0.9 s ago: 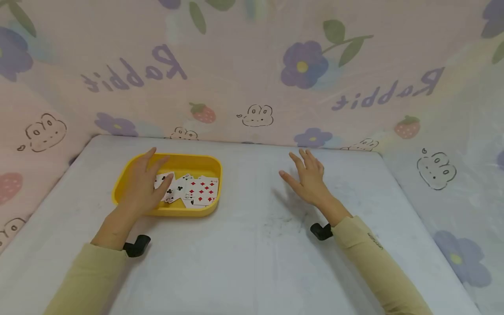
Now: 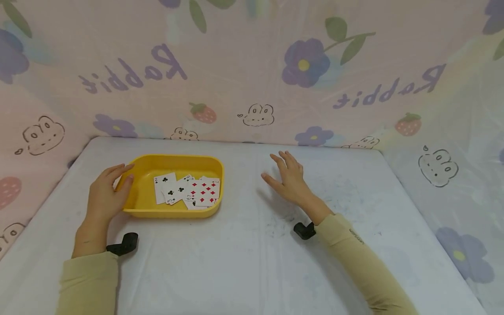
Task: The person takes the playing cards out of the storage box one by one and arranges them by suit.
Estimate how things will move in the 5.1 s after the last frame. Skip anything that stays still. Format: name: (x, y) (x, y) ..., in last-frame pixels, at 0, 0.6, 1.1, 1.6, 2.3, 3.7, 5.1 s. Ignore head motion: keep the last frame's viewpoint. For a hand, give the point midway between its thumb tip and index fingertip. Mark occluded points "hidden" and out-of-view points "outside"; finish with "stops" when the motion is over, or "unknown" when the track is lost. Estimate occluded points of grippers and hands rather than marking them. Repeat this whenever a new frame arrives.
eight of diamonds card: (206, 192) (206, 192) (206, 192) (206, 192) (203, 195) (200, 172) (247, 170)
right hand: (269, 165) (240, 161) (207, 159) (188, 172) (188, 189) (201, 157) (250, 157)

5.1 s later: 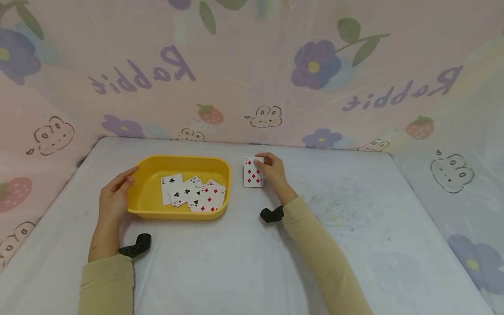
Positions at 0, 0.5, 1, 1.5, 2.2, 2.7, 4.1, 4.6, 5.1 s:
five of diamonds card: (211, 197) (211, 197) (211, 197) (211, 197) (211, 197) (211, 197) (199, 190) (213, 168) (242, 174)
right hand: (257, 158) (261, 162) (259, 161) (236, 147) (200, 175) (199, 189) (195, 179) (213, 157) (241, 162)

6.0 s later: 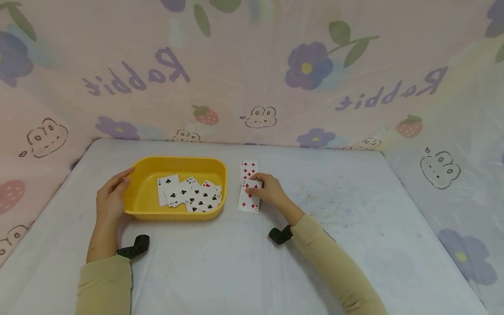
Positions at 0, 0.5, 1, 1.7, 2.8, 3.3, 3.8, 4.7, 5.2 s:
six of spades card: (203, 199) (203, 199) (203, 199) (203, 199) (203, 199) (201, 201) (197, 189) (222, 165) (251, 161)
right hand: (250, 186) (248, 189) (247, 187) (222, 167) (188, 190) (193, 194) (190, 175) (230, 149) (261, 148)

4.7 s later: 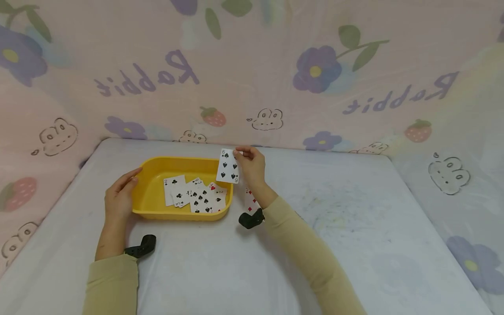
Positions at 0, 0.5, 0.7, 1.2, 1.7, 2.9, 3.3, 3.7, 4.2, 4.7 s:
six of spades card: (229, 166) (258, 163) (267, 165) (276, 172) stops
right hand: (237, 150) (267, 150) (275, 152) (283, 159) (282, 164) (236, 155) (213, 161) (195, 177) (197, 198) (197, 195)

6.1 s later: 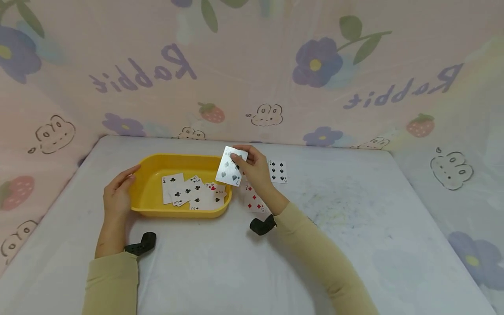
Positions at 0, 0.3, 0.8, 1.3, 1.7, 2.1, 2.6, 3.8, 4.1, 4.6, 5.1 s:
eight of spades card: (232, 166) (252, 171) (274, 189) (280, 199) stops
right hand: (234, 152) (254, 157) (275, 176) (281, 188) (282, 189) (276, 183) (247, 166) (193, 199) (196, 202) (195, 203) (193, 197)

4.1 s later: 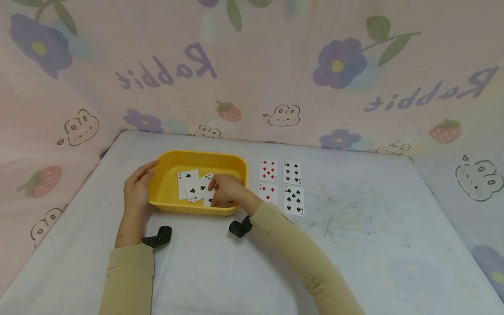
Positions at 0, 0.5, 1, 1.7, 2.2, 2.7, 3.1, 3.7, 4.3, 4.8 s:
two of spades card: (218, 200) (218, 199) (217, 197) (223, 180) (251, 191) (275, 215) (289, 229) (297, 237) (294, 237) hidden
right hand: (211, 200) (210, 201) (209, 195) (232, 168) (263, 182) (288, 207) (301, 221) (307, 227) (259, 193) (218, 180)

